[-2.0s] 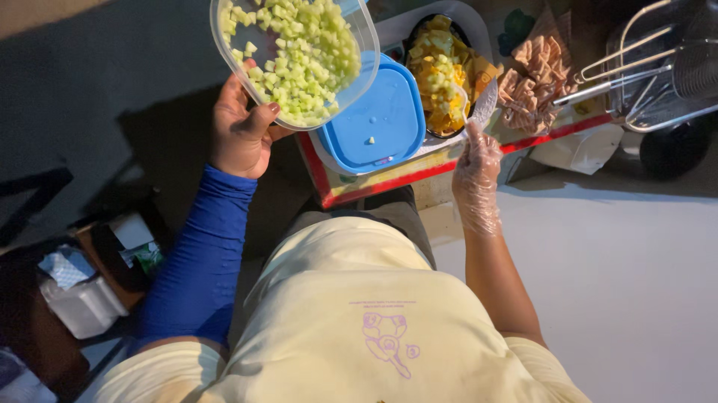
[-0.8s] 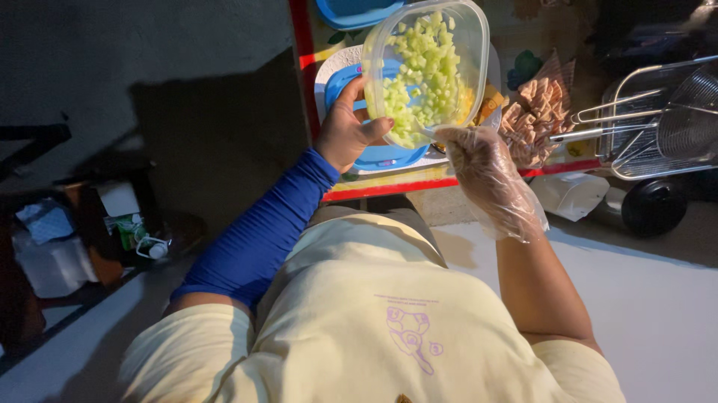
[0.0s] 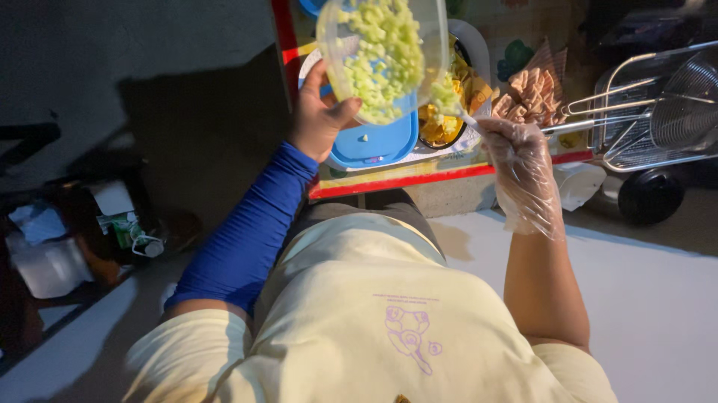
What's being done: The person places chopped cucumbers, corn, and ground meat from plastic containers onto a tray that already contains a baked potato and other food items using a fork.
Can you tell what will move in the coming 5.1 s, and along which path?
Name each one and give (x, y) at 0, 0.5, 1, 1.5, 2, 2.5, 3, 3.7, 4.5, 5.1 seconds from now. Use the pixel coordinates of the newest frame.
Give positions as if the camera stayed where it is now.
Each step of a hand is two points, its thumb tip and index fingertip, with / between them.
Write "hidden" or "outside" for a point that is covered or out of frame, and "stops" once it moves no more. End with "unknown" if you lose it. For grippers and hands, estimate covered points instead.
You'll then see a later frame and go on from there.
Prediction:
clear container of chopped cucumber: (381, 52) (372, 48) (383, 50) (379, 51) (417, 64) (413, 65) (402, 60) (332, 36) (324, 38) (338, 34)
white plastic fork: (460, 111) (481, 130) (492, 128) (492, 93) (467, 58) (413, 109) (404, 115) (458, 116) (483, 96) (482, 132)
left hand: (360, 101)/(342, 59) (348, 91)/(334, 49) (356, 94)/(339, 48) (351, 97)/(333, 47) (374, 120)/(365, 71) (378, 120)/(367, 74) (369, 118)/(355, 71) (317, 84)/(295, 43) (306, 89)/(281, 40) (318, 83)/(296, 32)
right hand: (484, 134)/(473, 126) (491, 155)/(488, 143) (495, 158)/(493, 144) (500, 126)/(499, 108) (489, 97)/(477, 83) (441, 124)/(425, 115) (430, 131)/(419, 122) (483, 138)/(470, 127) (494, 137)/(492, 114) (484, 164)/(483, 155)

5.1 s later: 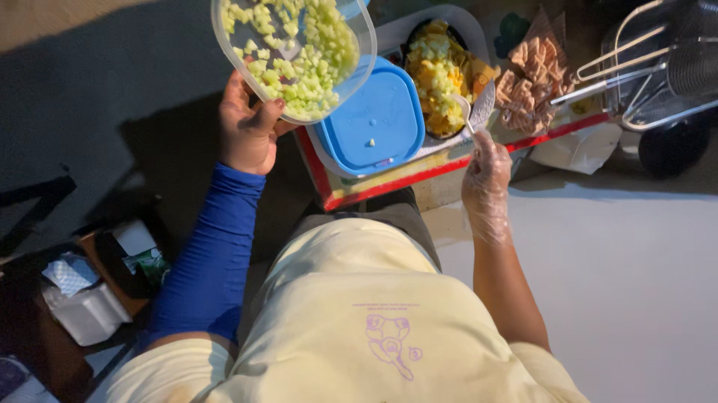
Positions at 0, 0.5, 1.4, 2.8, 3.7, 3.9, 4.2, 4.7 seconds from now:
clear container of chopped cucumber: (293, 49) (295, 48) (280, 32) (339, 68) (293, 62) (301, 60) (306, 59) (310, 59)
white plastic fork: (467, 116) (459, 126) (456, 124) (360, 119) (438, 123) (449, 127) (459, 122) (455, 81)
left hand: (280, 101)/(254, 54) (281, 99)/(260, 53) (265, 89)/(250, 36) (318, 125)/(303, 87) (281, 105)/(260, 71) (283, 101)/(264, 65) (286, 103)/(268, 62) (291, 106)/(270, 60)
right hand: (474, 149)/(472, 140) (472, 162)/(469, 144) (478, 143)/(478, 158) (370, 126)/(363, 122) (454, 141)/(448, 135) (462, 149)/(459, 137) (470, 152)/(467, 138) (473, 124)/(466, 106)

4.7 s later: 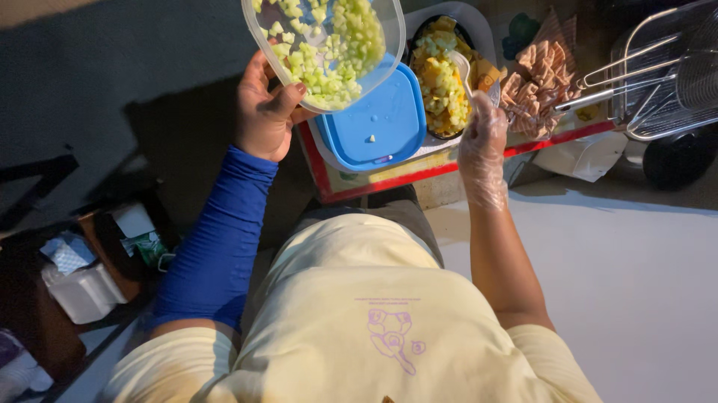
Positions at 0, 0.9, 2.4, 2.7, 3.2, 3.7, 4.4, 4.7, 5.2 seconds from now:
clear container of chopped cucumber: (323, 43) (362, 59) (353, 72) (334, 91) (259, 43) outside (312, 41) (326, 31) (328, 1)
white plastic fork: (464, 76) (382, 119) (400, 93) (343, 102) (343, 102) (343, 102) hidden hidden hidden
blue square lid: (372, 119) (372, 119) (372, 119) (372, 119) (386, 124) (386, 137) outside (312, 9) outside
left hand: (302, 90)/(281, 42) (340, 117)/(322, 73) (322, 125)/(317, 90) (297, 139)/(307, 113) (235, 101)/(234, 74) (294, 17)/(285, 4) (265, 29)/(280, 41) (274, 30)/(288, 37) (292, 22)/(288, 18)
right hand: (481, 121)/(476, 102) (400, 130)/(392, 125) (433, 116)/(421, 103) (457, 85)/(451, 70) (436, 103)/(431, 101) (442, 117)/(440, 117) (364, 63)/(359, 55) (346, 69)/(344, 70) outside

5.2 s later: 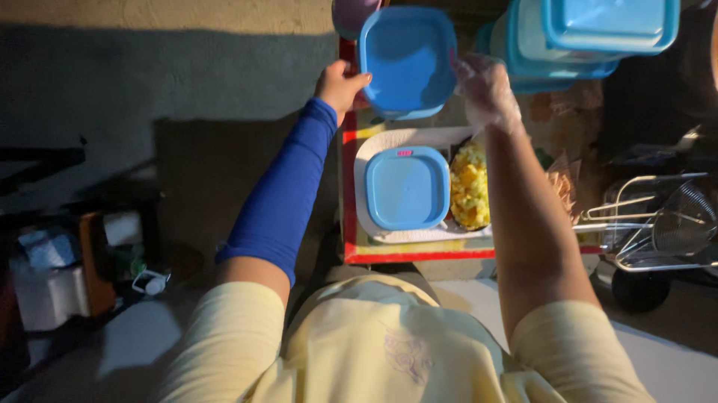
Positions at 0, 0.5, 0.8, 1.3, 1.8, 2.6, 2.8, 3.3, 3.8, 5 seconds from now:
clear container of chopped cucumber: (406, 72) (401, 72) (409, 61) (336, 88) (372, 84) hidden hidden hidden hidden hidden
blue square lid: (407, 59) (401, 61) (408, 51) (337, 68) (371, 68) (402, 16) (402, 16) (402, 16) (402, 16) hidden
clear container of diced yellow topping: hidden hidden hidden (401, 79) (460, 97) (388, 88) (393, 88) (373, 117) (344, 78) (429, 127)
blue square lid: hidden hidden hidden (405, 66) (460, 84) (408, 79) (405, 74) (396, 95) (454, 18) (342, 67)
white plastic fork: hidden hidden hidden hidden hidden hidden hidden (330, 66) (330, 66) (400, 113)
left hand: (369, 77)/(365, 73) (368, 78)/(360, 73) (371, 66)/(359, 56) (305, 104)/(298, 89) (348, 98)/(342, 91) (368, 102)/(398, 94) (375, 108)/(394, 91) (346, 113)/(372, 107) (315, 108)/(330, 88) (373, 134)/(391, 97)
right hand: (463, 62)/(452, 63) (448, 72)/(441, 72) (446, 57)/(448, 57) (433, 96)/(437, 102) (501, 107)/(493, 103) (395, 145)/(406, 112) (398, 150)/(402, 116) (396, 164)/(387, 133) (496, 74)/(467, 57) (421, 118)/(428, 119)

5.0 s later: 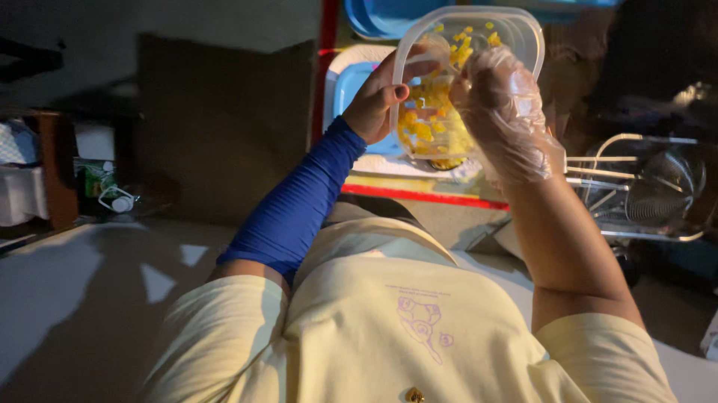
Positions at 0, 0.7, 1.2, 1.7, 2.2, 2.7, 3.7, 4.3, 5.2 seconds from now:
clear container of diced yellow topping: (467, 87) (467, 98) (481, 105) (484, 94) (489, 93) (497, 88) (495, 99) (484, 94) (438, 63)
white plastic fork: (451, 65) (443, 153) (512, 82) (483, 107) (508, 121) (475, 136) (484, 146) (499, 146) (536, 165)
left hand: (403, 89)/(424, 46) (412, 100)/(434, 61) (421, 117)/(444, 68) (424, 118)/(442, 58) (431, 124)/(447, 54) (450, 125)/(455, 60) (450, 127)/(454, 65) (442, 121)/(443, 60) (412, 94)/(394, 31)
right hand: (460, 75)/(468, 77) (479, 169)/(472, 166) (522, 114)/(507, 118) (507, 127)/(485, 124) (509, 142)/(502, 146) (475, 155)/(471, 149) (477, 161)/(470, 155) (490, 167)/(485, 159) (517, 179)/(515, 173)

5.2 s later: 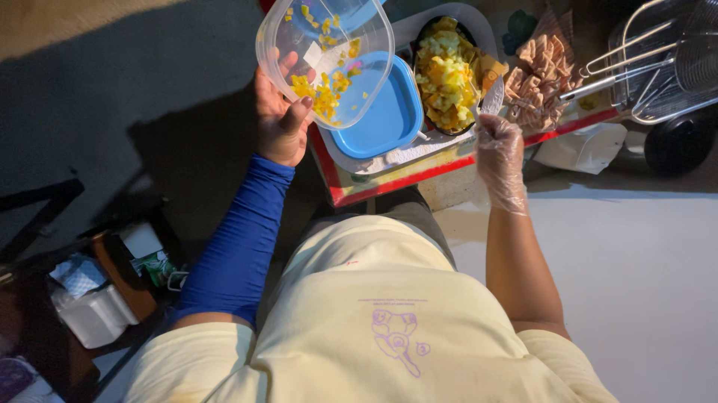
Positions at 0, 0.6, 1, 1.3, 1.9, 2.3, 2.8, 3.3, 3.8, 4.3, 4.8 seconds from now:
clear container of diced yellow topping: (324, 60) (342, 55) (358, 60) (379, 66) (370, 52) (323, 46) (299, 46) (305, 43) (313, 43) (319, 41) (324, 38)
white plastic fork: (476, 110) (479, 116) (479, 90) (420, 86) (369, 118) (387, 98) (424, 91) (434, 67) (450, 94) (449, 96) (451, 87)
left hand: (309, 103)/(273, 51) (323, 99)/(290, 43) (334, 101)/(304, 44) (347, 112)/(327, 47) (341, 105)/(321, 44) (306, 94)/(270, 38) (286, 90)/(248, 41) (284, 95)/(255, 41) (284, 90)/(265, 42) (290, 84)/(273, 34) (290, 94)/(270, 42)
right hand: (480, 125)/(477, 119) (482, 137)/(483, 125) (477, 117)/(479, 107) (445, 99)/(435, 91) (381, 125)/(376, 121) (403, 111)/(399, 110) (431, 113)/(429, 108) (449, 107)/(442, 92) (458, 124)/(455, 106) (453, 127)/(450, 112) (464, 109)/(455, 96)

